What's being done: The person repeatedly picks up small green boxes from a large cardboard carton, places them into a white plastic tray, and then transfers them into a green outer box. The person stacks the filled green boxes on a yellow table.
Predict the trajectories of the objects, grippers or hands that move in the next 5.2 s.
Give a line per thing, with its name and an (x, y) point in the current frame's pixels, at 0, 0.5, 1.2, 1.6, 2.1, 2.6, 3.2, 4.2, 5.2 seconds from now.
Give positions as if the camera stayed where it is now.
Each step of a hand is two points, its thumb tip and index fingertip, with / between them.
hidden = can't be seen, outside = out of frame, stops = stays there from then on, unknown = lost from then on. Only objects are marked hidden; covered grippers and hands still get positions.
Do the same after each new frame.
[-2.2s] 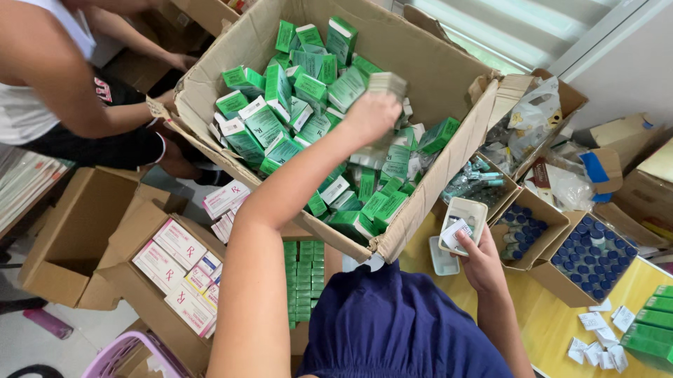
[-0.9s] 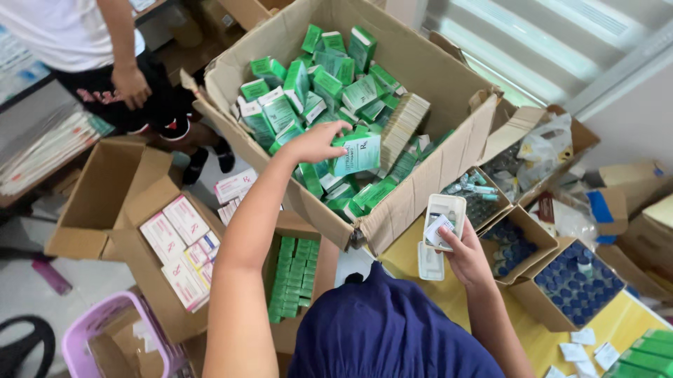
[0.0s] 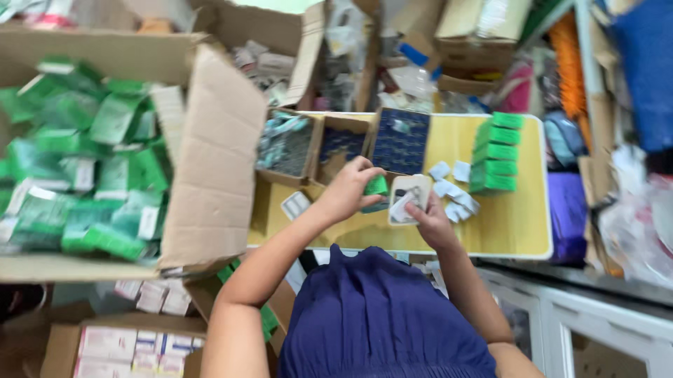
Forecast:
green medicine box: (375, 192) (430, 194) (494, 196) stops
green medicine box: hidden hidden hidden hidden (79, 180) (97, 214) (316, 223) (332, 229) (336, 231)
white plastic tray with medicine and leaflet: (409, 200) (554, 258) (479, 186) (303, 176) (235, 179) (203, 186) (367, 175) (377, 180) (371, 188)
left hand: (382, 199)/(384, 171) (529, 214)/(532, 208) (455, 165)/(452, 132) (128, 178)/(128, 180) (72, 197)/(71, 174) (152, 223)/(114, 201) (336, 244)/(310, 208) (363, 225)/(378, 217) (370, 228)/(380, 224)
right hand: (408, 204)/(410, 183) (553, 259)/(561, 246) (476, 191)/(477, 169) (305, 182)/(299, 164) (235, 185)/(228, 166) (200, 200)/(189, 151) (378, 174)/(352, 163) (383, 182)/(372, 168) (364, 206)/(369, 174)

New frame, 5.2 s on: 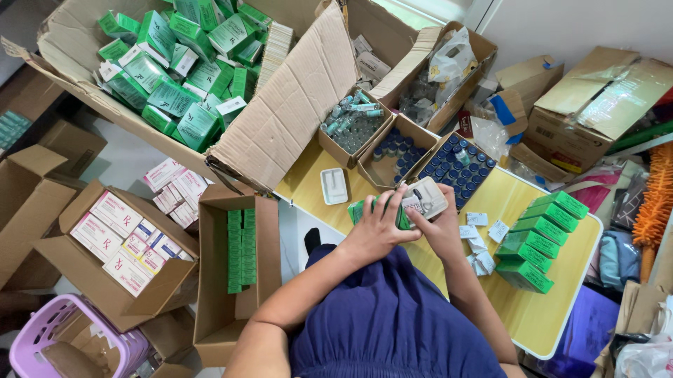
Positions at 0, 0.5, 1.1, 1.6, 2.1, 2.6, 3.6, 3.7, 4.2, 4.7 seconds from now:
green medicine box: (379, 212) (402, 217) (413, 240) (417, 245) (449, 242) (527, 306) (522, 285) stops
left hand: (406, 230)/(416, 232) (412, 237)/(404, 196) (429, 264)/(409, 207) (433, 268)/(416, 211) (450, 265)/(460, 225) (485, 293)/(500, 251) (414, 232)/(411, 206) (382, 213)/(376, 192) (184, 103)/(173, 87) (210, 85)/(214, 82)
right hand: (409, 211)/(429, 187) (436, 220)/(446, 199) (428, 241)/(422, 230) (432, 246)/(428, 236) (443, 255)/(455, 240) (529, 320)/(545, 306) (468, 234)/(478, 221) (445, 217)/(451, 204) (354, 161)/(355, 147) (342, 153)/(344, 142)

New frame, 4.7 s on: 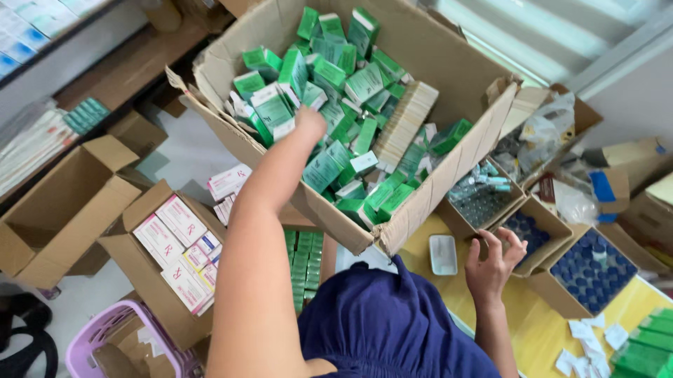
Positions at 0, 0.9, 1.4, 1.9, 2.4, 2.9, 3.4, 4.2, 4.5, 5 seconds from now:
green medicine box: hidden (521, 303) (569, 372) (556, 373) outside (550, 377) (512, 339) (425, 258) (428, 248) (430, 251)
white plastic tray: (443, 254) (443, 254) (443, 254) (443, 254) (443, 254) (443, 254) (443, 254) (443, 254) (443, 254) (473, 281)
left hand: (318, 130)/(321, 126) (503, 320)/(514, 265) (519, 365)/(546, 328) (509, 368)/(538, 332) outside/(536, 342) outside/(551, 339) (495, 351)/(498, 307) (408, 270)/(435, 252) (419, 267)/(447, 241) (464, 289)/(449, 278)
right hand: (473, 243)/(482, 234) (539, 328)/(538, 312) (594, 362)/(621, 359) outside outside/(570, 362) outside/(559, 345) (512, 366)/(531, 311) (503, 329)/(507, 300) (491, 309)/(486, 294) (480, 307)/(483, 305)

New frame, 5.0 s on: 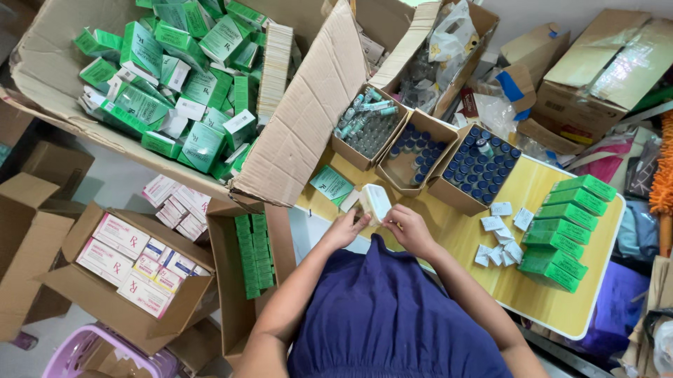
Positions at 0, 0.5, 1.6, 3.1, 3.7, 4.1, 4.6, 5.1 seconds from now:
white plastic tray: (376, 203) (393, 198) (488, 194) (298, 230) (291, 218) (306, 191) (348, 174) (357, 178)
white plastic tray: (367, 206) (381, 197) (385, 206) (369, 208) stops
glass ampoule with teal label: hidden hidden hidden hidden (354, 141) (370, 149) (369, 174) (369, 180)
left hand: (375, 213)/(366, 207) (385, 186)/(396, 188) (383, 194)/(380, 188) (284, 214)/(314, 202) (280, 202)/(310, 193) (294, 183)/(321, 169) (331, 170)/(359, 155) (337, 171)/(363, 159)
right hand: (385, 224)/(387, 222) (396, 226)/(398, 221) (505, 211)/(502, 212) (380, 129)/(377, 123) (349, 137)/(344, 130) (386, 155)/(384, 148) (377, 194)/(383, 186) (378, 206)/(374, 189)

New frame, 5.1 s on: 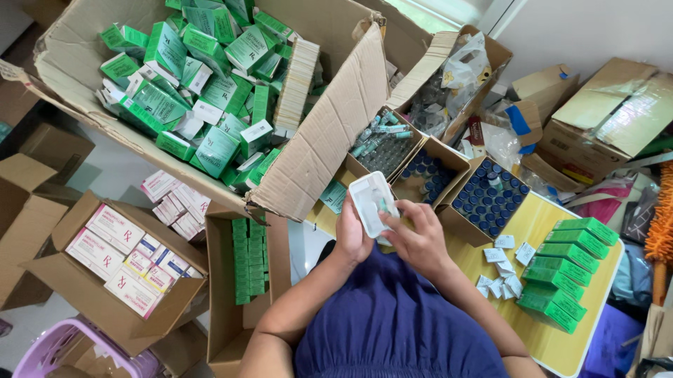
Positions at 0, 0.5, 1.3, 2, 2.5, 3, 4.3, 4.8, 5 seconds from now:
white plastic tray: (373, 204) (352, 213) (318, 222) (340, 207) (378, 210) (413, 227) (433, 252) (437, 257) (435, 262)
glass ampoule with teal label: (381, 205) (359, 212) (326, 222) (347, 209) hidden hidden (440, 259) hidden hidden
blue-capped glass vial: hidden hidden hidden (410, 174) (374, 217) (404, 234) (424, 257) (427, 270) (425, 273)
folded white leaflet: hidden hidden hidden hidden hidden hidden (506, 270) (434, 251) (438, 258)
left hand: (348, 190)/(375, 182) (327, 202)/(355, 189) (295, 219)/(314, 201) (317, 196)/(341, 185) (357, 192)/(379, 191) (403, 205)/(424, 206) (424, 231)/(443, 234) (441, 257)/(437, 235) (436, 254)/(437, 239)
right hand: (386, 231)/(385, 214) (363, 246)/(361, 222) (375, 212)/(372, 195) (408, 181)/(413, 168) (375, 209)/(378, 204) (419, 231)/(435, 212) (517, 277)/(525, 279) (443, 262)/(468, 238) (435, 263)/(434, 242)

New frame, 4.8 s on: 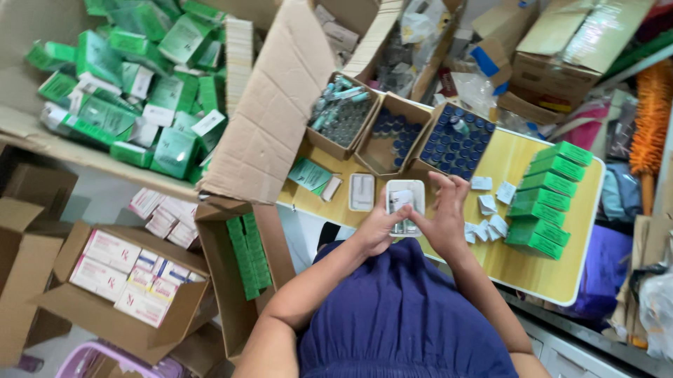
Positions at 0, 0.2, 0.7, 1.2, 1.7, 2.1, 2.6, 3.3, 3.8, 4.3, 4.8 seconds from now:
green medicine box: (312, 177) (312, 177) (319, 186) (353, 200) (364, 202) (376, 197) (404, 200) (439, 209) (448, 208) (459, 209) (493, 230)
white plastic tray: (405, 207) (407, 213) (428, 210) (378, 187) (392, 186) hidden hidden hidden hidden hidden hidden
blue-capped glass vial: (397, 222) (399, 226) (417, 218) hidden hidden hidden hidden hidden hidden hidden hidden
folded white leaflet: (402, 202) (410, 209) (429, 210) (377, 189) (391, 190) hidden hidden hidden hidden hidden hidden
left hand: (407, 205)/(404, 186) (405, 204)/(407, 191) (318, 190)/(323, 164) (360, 217)/(343, 182) (372, 219)/(351, 184) (382, 215)/(363, 178) (410, 223)/(404, 179) (440, 234)/(437, 188) (451, 234)/(452, 181) (462, 237)/(457, 174) (491, 257)/(496, 195)
right hand: (410, 211)/(429, 181) (406, 213)/(404, 194) (428, 210)/(426, 195) (377, 188)/(376, 169) (383, 190)/(401, 182) (398, 194)/(398, 186) (424, 204)/(434, 189) (471, 211)/(468, 201) (453, 216)/(466, 202) (462, 232)/(473, 209) (478, 254)/(500, 231)

